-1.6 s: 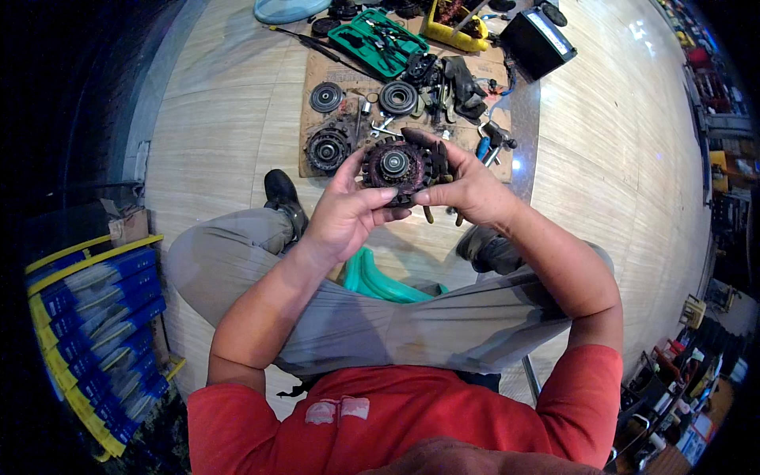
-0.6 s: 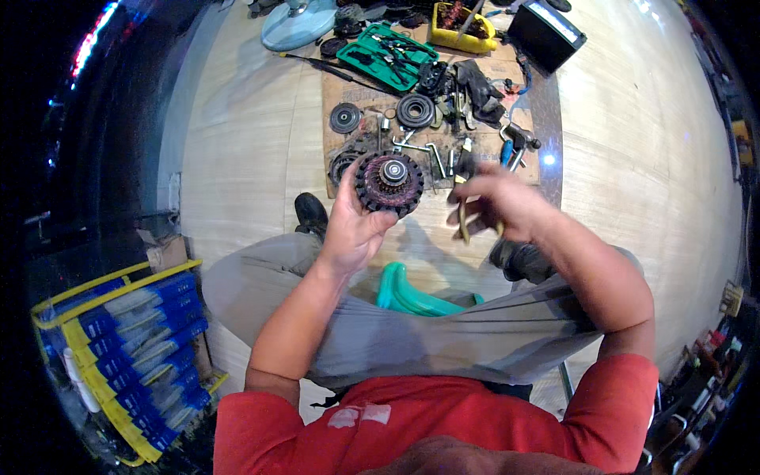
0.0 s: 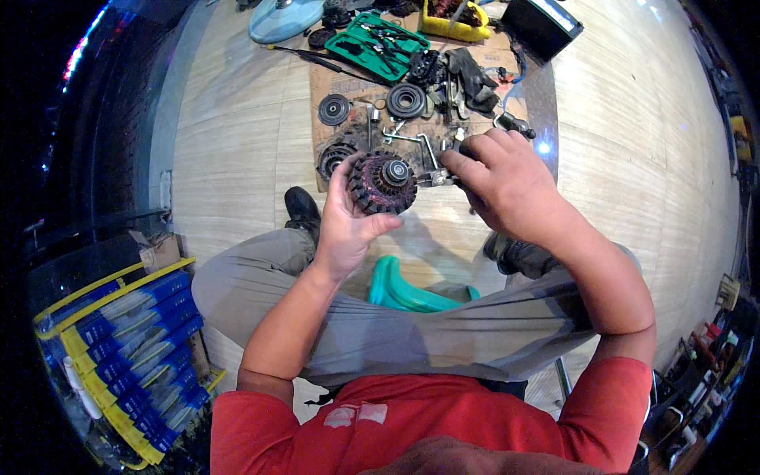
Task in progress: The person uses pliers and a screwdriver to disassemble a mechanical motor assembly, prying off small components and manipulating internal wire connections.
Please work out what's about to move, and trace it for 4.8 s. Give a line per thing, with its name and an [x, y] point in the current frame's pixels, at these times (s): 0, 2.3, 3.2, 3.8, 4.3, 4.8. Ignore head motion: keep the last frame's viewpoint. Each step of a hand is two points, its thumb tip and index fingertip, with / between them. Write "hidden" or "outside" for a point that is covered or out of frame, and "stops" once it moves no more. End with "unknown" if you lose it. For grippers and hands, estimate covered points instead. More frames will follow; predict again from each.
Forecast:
motor rotor with copper windings: [382, 184] [377, 187] [342, 163] [333, 142] [384, 155] [362, 162]
pliers with yellowish handles: [470, 160] [403, 209] [487, 138] stops
left hand: [401, 219]/[362, 154] [407, 204]/[375, 159] [267, 170]/[318, 142] [317, 150]/[308, 114] [385, 176]/[351, 126] [365, 175]/[343, 134]
right hand: [474, 186]/[451, 159] [398, 218]/[397, 200] [479, 145]/[492, 137] [386, 115]/[367, 141] [399, 202]/[394, 126] [408, 184]/[405, 168]

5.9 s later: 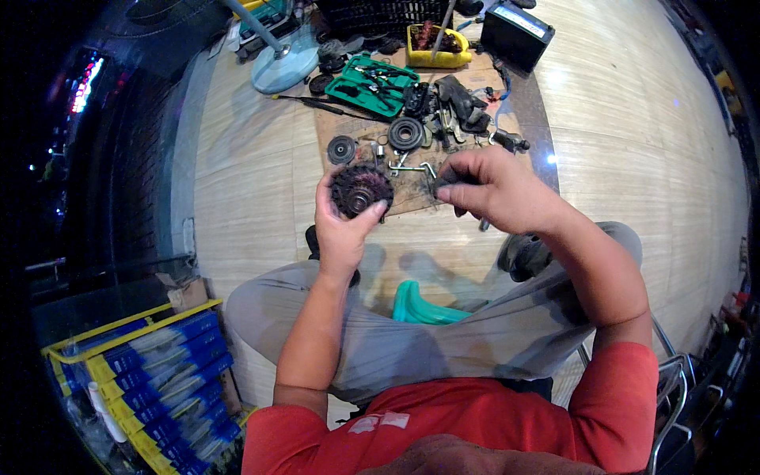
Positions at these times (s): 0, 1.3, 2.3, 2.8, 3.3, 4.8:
motor rotor with copper windings: [361, 192] [365, 199] [337, 198] [377, 209] [380, 212] [297, 186]
left hand: [382, 203]/[344, 166] [367, 204]/[352, 174] [324, 199]/[326, 178] [386, 228]/[360, 179] [390, 228]/[365, 181] [277, 184]/[289, 173]
right hand: [440, 194]/[444, 197] [404, 220]/[395, 173] [432, 200]/[441, 191] [412, 212]/[402, 192] [421, 199]/[419, 194] [429, 200]/[429, 197]

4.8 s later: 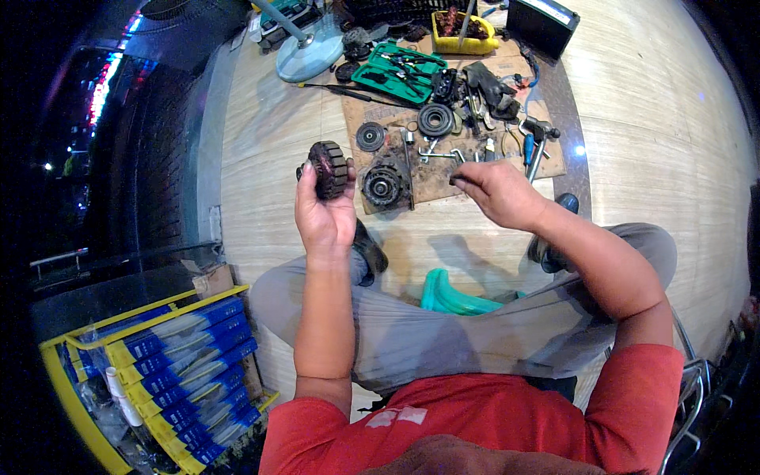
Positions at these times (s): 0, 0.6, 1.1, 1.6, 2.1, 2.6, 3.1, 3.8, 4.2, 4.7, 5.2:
motor rotor with copper windings: [325, 170] [302, 175] [338, 174] [416, 178] [370, 166] [354, 157] [351, 162] [344, 167] [382, 172] [415, 189] [427, 196]
left hand: [306, 168]/[318, 157] [272, 179]/[292, 160] [312, 178]/[331, 163] [412, 179]/[406, 154] [350, 162]/[362, 147] [327, 161]/[349, 147] [324, 163]/[345, 143] [318, 166]/[342, 148] [356, 175]/[372, 147] [397, 191]/[404, 157] [431, 209]/[417, 162]
right hand: [461, 185]/[461, 181] [491, 150]/[497, 149] [505, 190]/[504, 151] [453, 183]/[442, 160] [493, 163]/[489, 153] [504, 151]/[508, 146] [513, 138]/[512, 132] [543, 132]/[540, 129] [508, 181]/[499, 133] [468, 189]/[448, 173] [473, 191]/[465, 178]

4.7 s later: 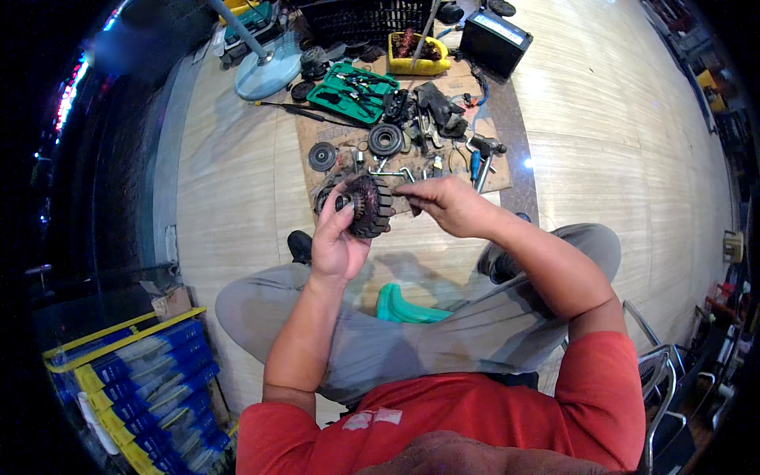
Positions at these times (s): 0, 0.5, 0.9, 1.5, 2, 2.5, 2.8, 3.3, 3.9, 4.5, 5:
motor rotor with copper windings: [366, 207] [378, 212] [344, 197] [310, 188] [284, 188] [261, 192] [271, 191] [279, 186] [291, 196] [331, 192] [362, 200]
left hand: [350, 209]/[356, 177] [381, 225]/[368, 181] [352, 193]/[333, 179] [300, 183]/[299, 175] [259, 192]/[276, 172] [235, 200]/[253, 176] [245, 196]/[262, 174] [255, 190]/[272, 171] [277, 195]/[284, 176] [316, 190]/[327, 168] [350, 199]/[355, 175]
right hand: [416, 205]/[397, 190] [420, 206]/[412, 195] [419, 227]/[420, 218] [428, 207]/[424, 199] [437, 169]/[436, 164] [471, 173]/[478, 173] [500, 165]/[511, 168] [515, 122]/[522, 128] [506, 162]/[511, 145] [406, 177]/[405, 178] [406, 195]/[402, 187]

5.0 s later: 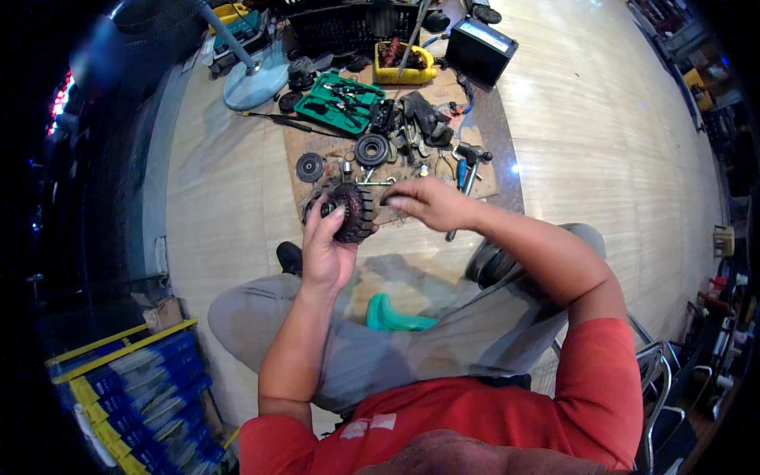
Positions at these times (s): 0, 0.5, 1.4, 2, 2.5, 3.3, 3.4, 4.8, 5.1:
motor rotor with copper windings: [348, 213] [359, 222] [325, 209] [339, 208] [373, 219] [362, 222] [364, 222] [370, 217] [368, 215]
left hand: [336, 213]/[341, 188] [367, 226]/[353, 194] [323, 203]/[320, 190] [343, 210]/[328, 186] [392, 238]/[357, 192] [383, 235]/[355, 197] stops
right hand: [391, 207]/[387, 199] [398, 208]/[391, 199] [400, 236]/[402, 231] [396, 252]/[383, 201] [397, 248]/[376, 205] [404, 219]/[392, 194] [402, 220]/[390, 194] [402, 225]/[403, 195] [399, 218]/[398, 191]

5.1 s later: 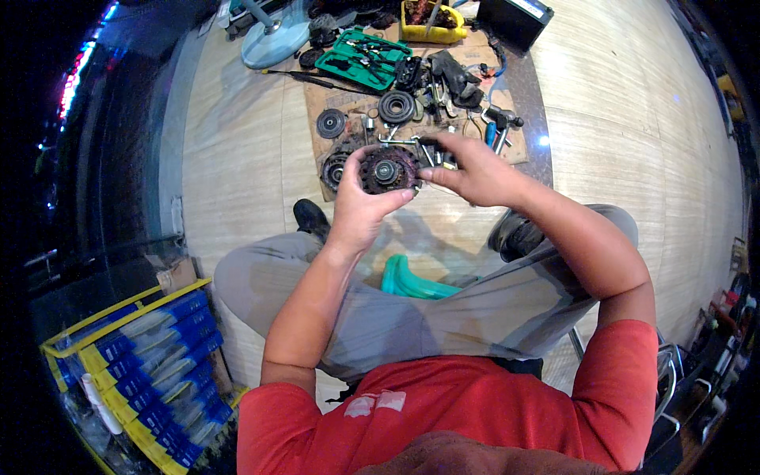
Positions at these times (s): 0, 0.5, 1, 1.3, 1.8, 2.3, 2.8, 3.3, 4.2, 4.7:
motor rotor with copper windings: [389, 171] [371, 171] [370, 172] [385, 186] [288, 167] [272, 172] [324, 187] [391, 208] [342, 171] [352, 174]
left hand: [409, 191]/[380, 151] [363, 176]/[361, 142] [360, 187]/[361, 136] [371, 196]/[377, 145] [253, 180]/[286, 130] [239, 179]/[269, 139] [297, 206]/[322, 145] [398, 234]/[393, 169] [336, 166]/[335, 147] [343, 182]/[335, 144]
right hand: [423, 176]/[424, 147] [419, 181]/[412, 177] [427, 174]/[426, 164] [414, 170]/[411, 169] [436, 163]/[448, 168] [473, 149]/[480, 148] [459, 189]/[447, 150] [427, 195]/[410, 181] [444, 181]/[446, 175] [421, 200]/[416, 174]

